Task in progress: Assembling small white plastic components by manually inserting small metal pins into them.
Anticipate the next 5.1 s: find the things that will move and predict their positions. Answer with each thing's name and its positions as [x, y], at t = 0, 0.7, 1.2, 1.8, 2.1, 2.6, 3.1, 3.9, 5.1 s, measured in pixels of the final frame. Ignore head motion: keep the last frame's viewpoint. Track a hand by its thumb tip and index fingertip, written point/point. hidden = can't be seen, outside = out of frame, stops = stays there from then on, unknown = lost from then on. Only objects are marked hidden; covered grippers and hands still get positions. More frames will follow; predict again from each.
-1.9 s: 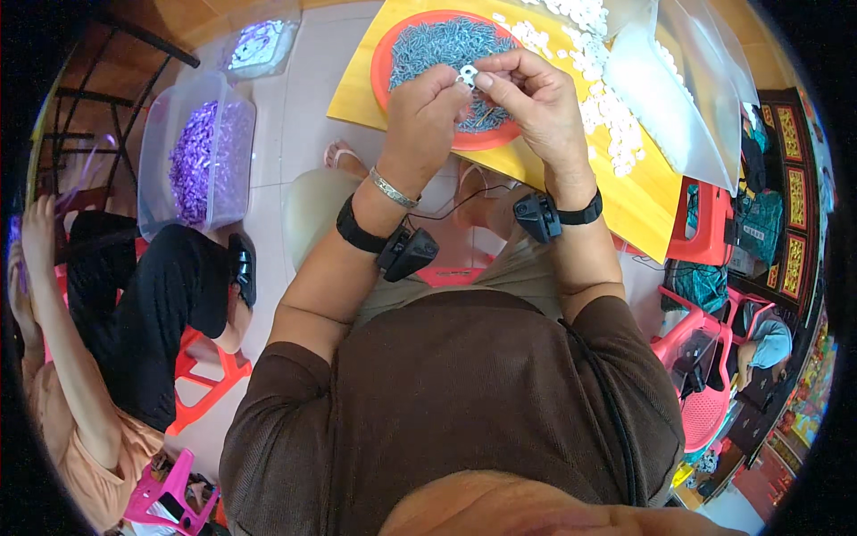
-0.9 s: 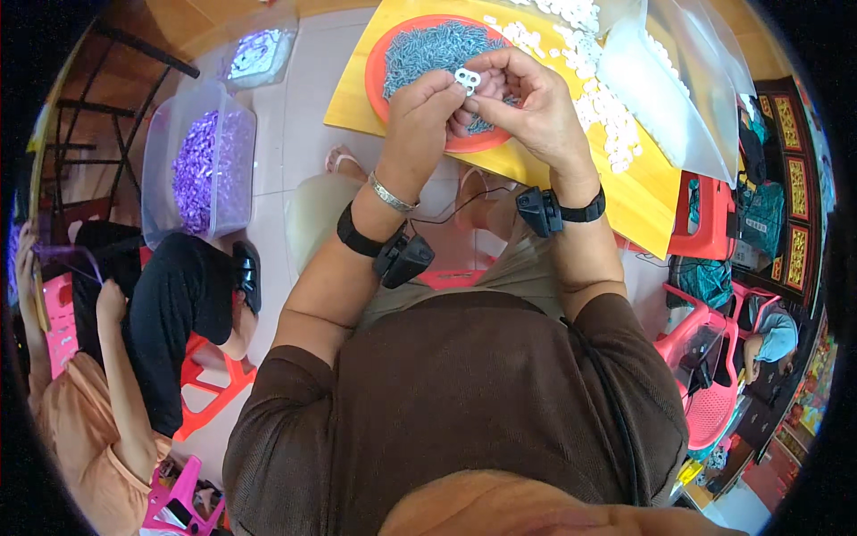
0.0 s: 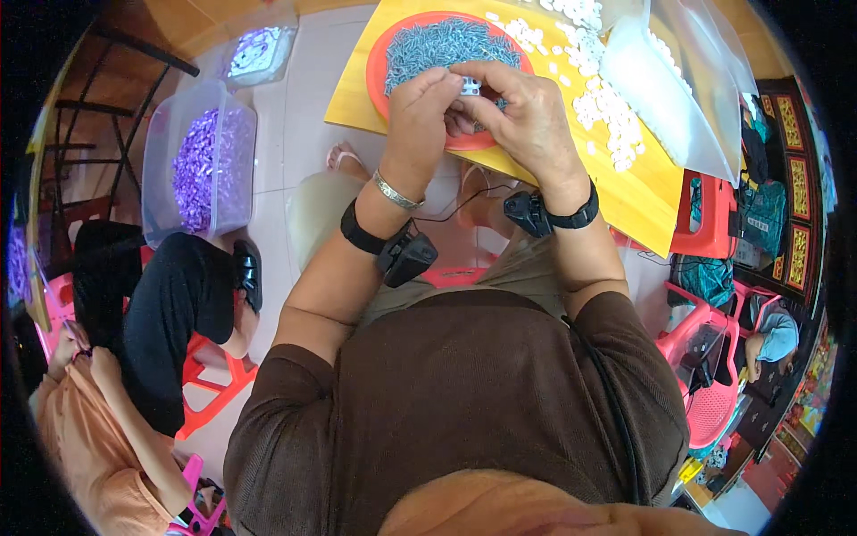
left hand: [454, 77]/[471, 92] [452, 77]/[465, 99] [450, 78]/[463, 99] [445, 80]/[452, 105] [448, 79]/[457, 99] [451, 74]/[451, 95] [452, 67]/[466, 84] [458, 70]/[476, 85] [469, 75]/[480, 94]
right hand: [465, 95]/[462, 75] [457, 97]/[460, 78] [461, 101]/[466, 81] [453, 98]/[463, 82] [461, 98]/[472, 83] [458, 95]/[476, 89] [463, 90]/[474, 70] [476, 95]/[477, 71] [480, 102]/[482, 75]

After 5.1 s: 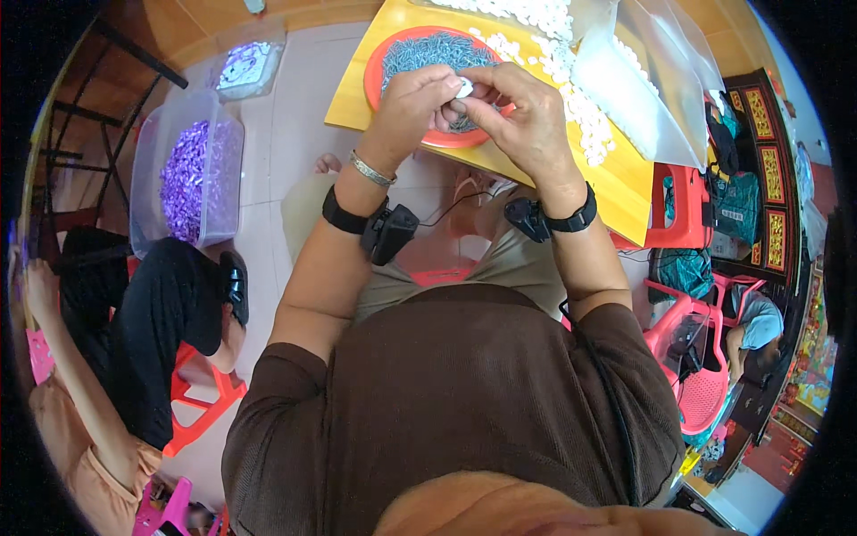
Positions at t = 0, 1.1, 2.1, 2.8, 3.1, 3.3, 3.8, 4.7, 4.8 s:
small white plastic base: [462, 88] [466, 90] [467, 105] hidden hidden hidden hidden hidden hidden
small white plastic cover: [463, 87] [467, 87] [467, 104] hidden hidden hidden hidden hidden hidden
small white plastic base: hidden hidden hidden hidden hidden hidden [460, 85] [442, 73] [436, 70]
left hand: [456, 80]/[465, 97] [453, 82]/[462, 100] [459, 100]/[456, 116] [432, 79]/[443, 95] [431, 76]/[442, 93] [431, 75]/[443, 92] [450, 83]/[453, 93] [444, 77]/[438, 75] [434, 71]/[432, 76]
right hand: [466, 104]/[468, 80] [470, 108]/[473, 81] [467, 114]/[474, 97] [551, 65]/[555, 58] [523, 78]/[530, 75] [528, 78]/[532, 74] [469, 84]/[460, 76] [456, 72]/[448, 70] [449, 72]/[442, 72]

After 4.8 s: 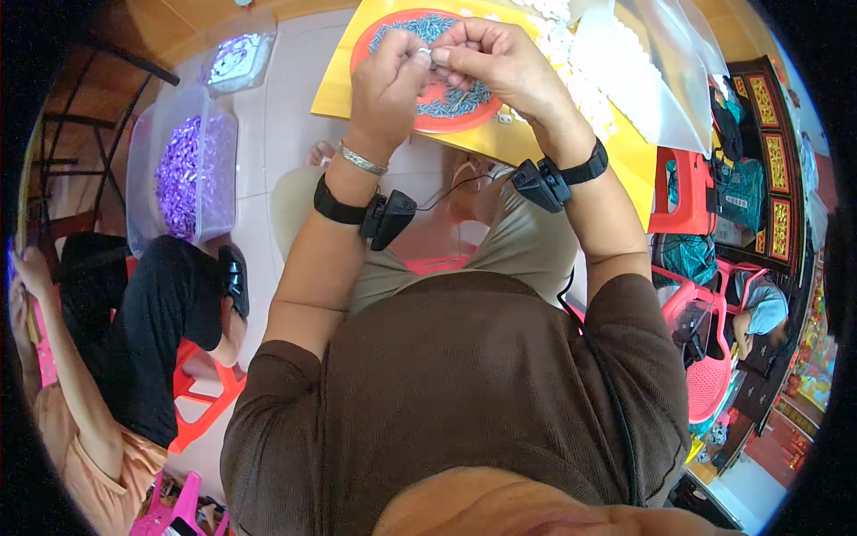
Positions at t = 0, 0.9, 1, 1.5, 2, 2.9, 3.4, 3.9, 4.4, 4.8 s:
small white plastic base: [424, 54] [388, 42] [390, 42] [402, 47] [425, 60] [443, 72] [445, 75] [445, 77] [440, 72] [423, 61]
left hand: [421, 55]/[420, 60] [388, 43]/[395, 55] [391, 44]/[397, 55] [402, 45]/[406, 56] [423, 60]/[425, 70] [441, 76]/[439, 86] [442, 81]/[438, 86] [445, 86]/[438, 91] [440, 79]/[437, 90] [419, 64]/[422, 74]
right hand: [438, 55]/[431, 55] [435, 86]/[430, 81] [434, 86]/[429, 82] [435, 86]/[434, 78] [448, 61]/[439, 54] [458, 59]/[453, 68] [457, 65]/[455, 75] [456, 66]/[456, 75] [447, 68]/[453, 75] [553, 44]/[553, 40]

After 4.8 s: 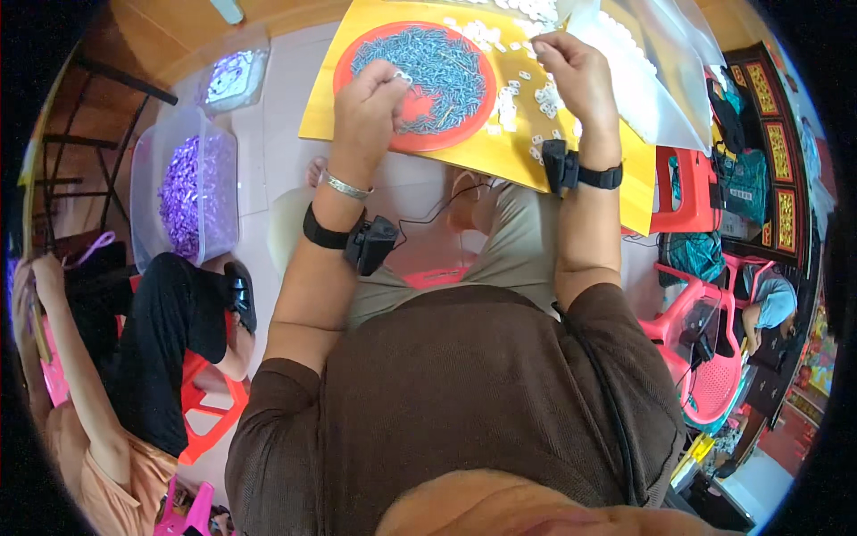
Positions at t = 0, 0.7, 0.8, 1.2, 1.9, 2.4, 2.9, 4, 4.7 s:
small white plastic base: [403, 78] [399, 77] [400, 77] [398, 77] [395, 74] [395, 75] [395, 76] [422, 84] [421, 86]
left hand: [399, 81]/[403, 90] [394, 78]/[398, 89] [395, 78]/[399, 89] [395, 77]/[397, 90] [393, 75]/[395, 88] [392, 77]/[395, 88] [393, 78]/[395, 91] [421, 89]/[421, 97] [414, 89]/[418, 99]
right hand: [537, 47]/[537, 43] [548, 73]/[545, 66] [533, 73]/[527, 66] [540, 76]/[538, 69] [531, 57]/[532, 51] [529, 60]/[531, 55] [523, 57]/[522, 52] [444, 69]/[434, 58] [429, 92]/[421, 70]

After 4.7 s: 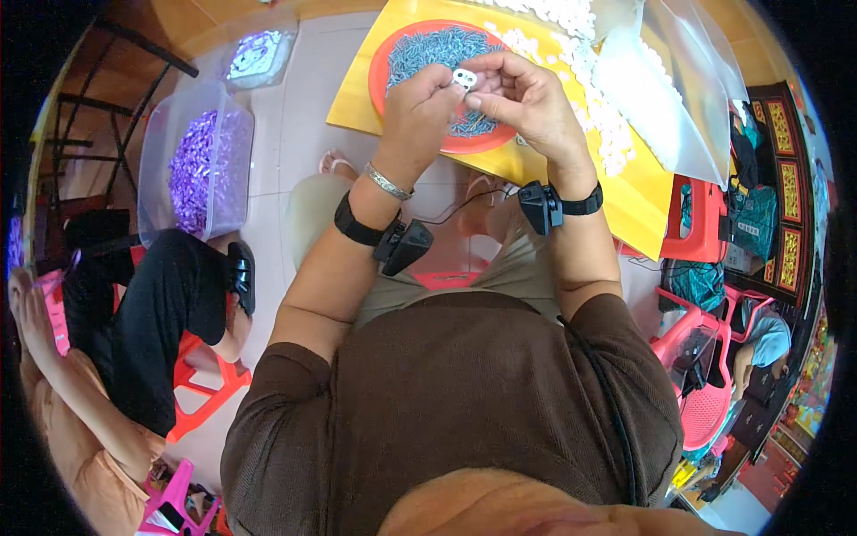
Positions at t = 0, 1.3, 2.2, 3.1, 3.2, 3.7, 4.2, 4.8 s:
left hand: [455, 89]/[456, 100] [453, 79]/[463, 98] [426, 66]/[442, 80] [432, 66]/[447, 84] [432, 66]/[446, 82] [439, 69]/[458, 88] [441, 74]/[458, 91] [440, 74]/[447, 80]
right hand: [470, 95]/[465, 70] [460, 94]/[457, 79] [576, 83]/[577, 76] [560, 92]/[563, 85] [560, 92]/[563, 86] [475, 64]/[475, 54] [465, 85]/[466, 78] [457, 92]/[460, 74]

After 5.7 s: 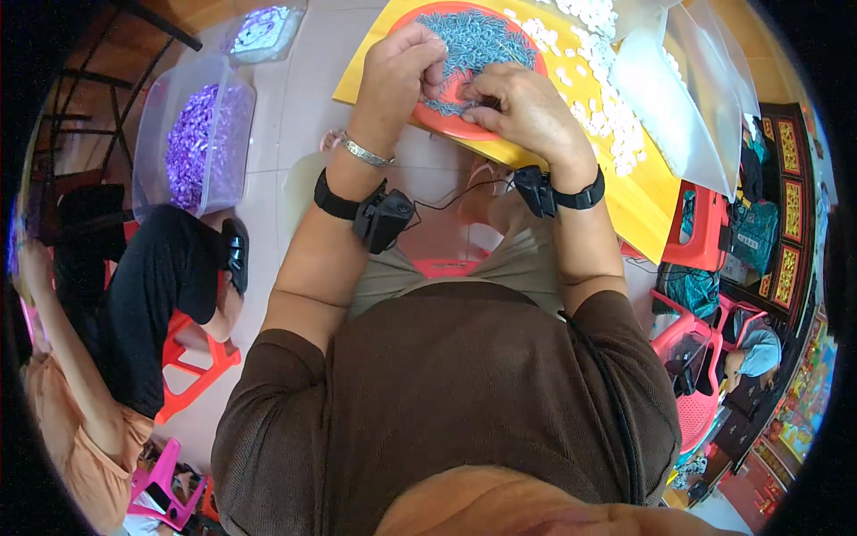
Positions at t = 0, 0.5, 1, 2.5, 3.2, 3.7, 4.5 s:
small white plastic base: [443, 47] [450, 51] [462, 59] [476, 69] [473, 71] [463, 67] [458, 61]
small metal pins: hidden [467, 71] [483, 54] [481, 62] [475, 65] [468, 62] hidden
left hand: [438, 40]/[441, 60] [447, 47]/[452, 61] [459, 57]/[462, 70] [468, 70]/[466, 83] [471, 74]/[463, 80] [462, 71]/[458, 81] [456, 61]/[460, 71]
right hand: [476, 110]/[474, 97] [478, 75]/[483, 71] [493, 54]/[484, 59] [488, 56]/[482, 64] [480, 61]/[483, 70] [474, 62]/[477, 70] [559, 93]/[562, 85]

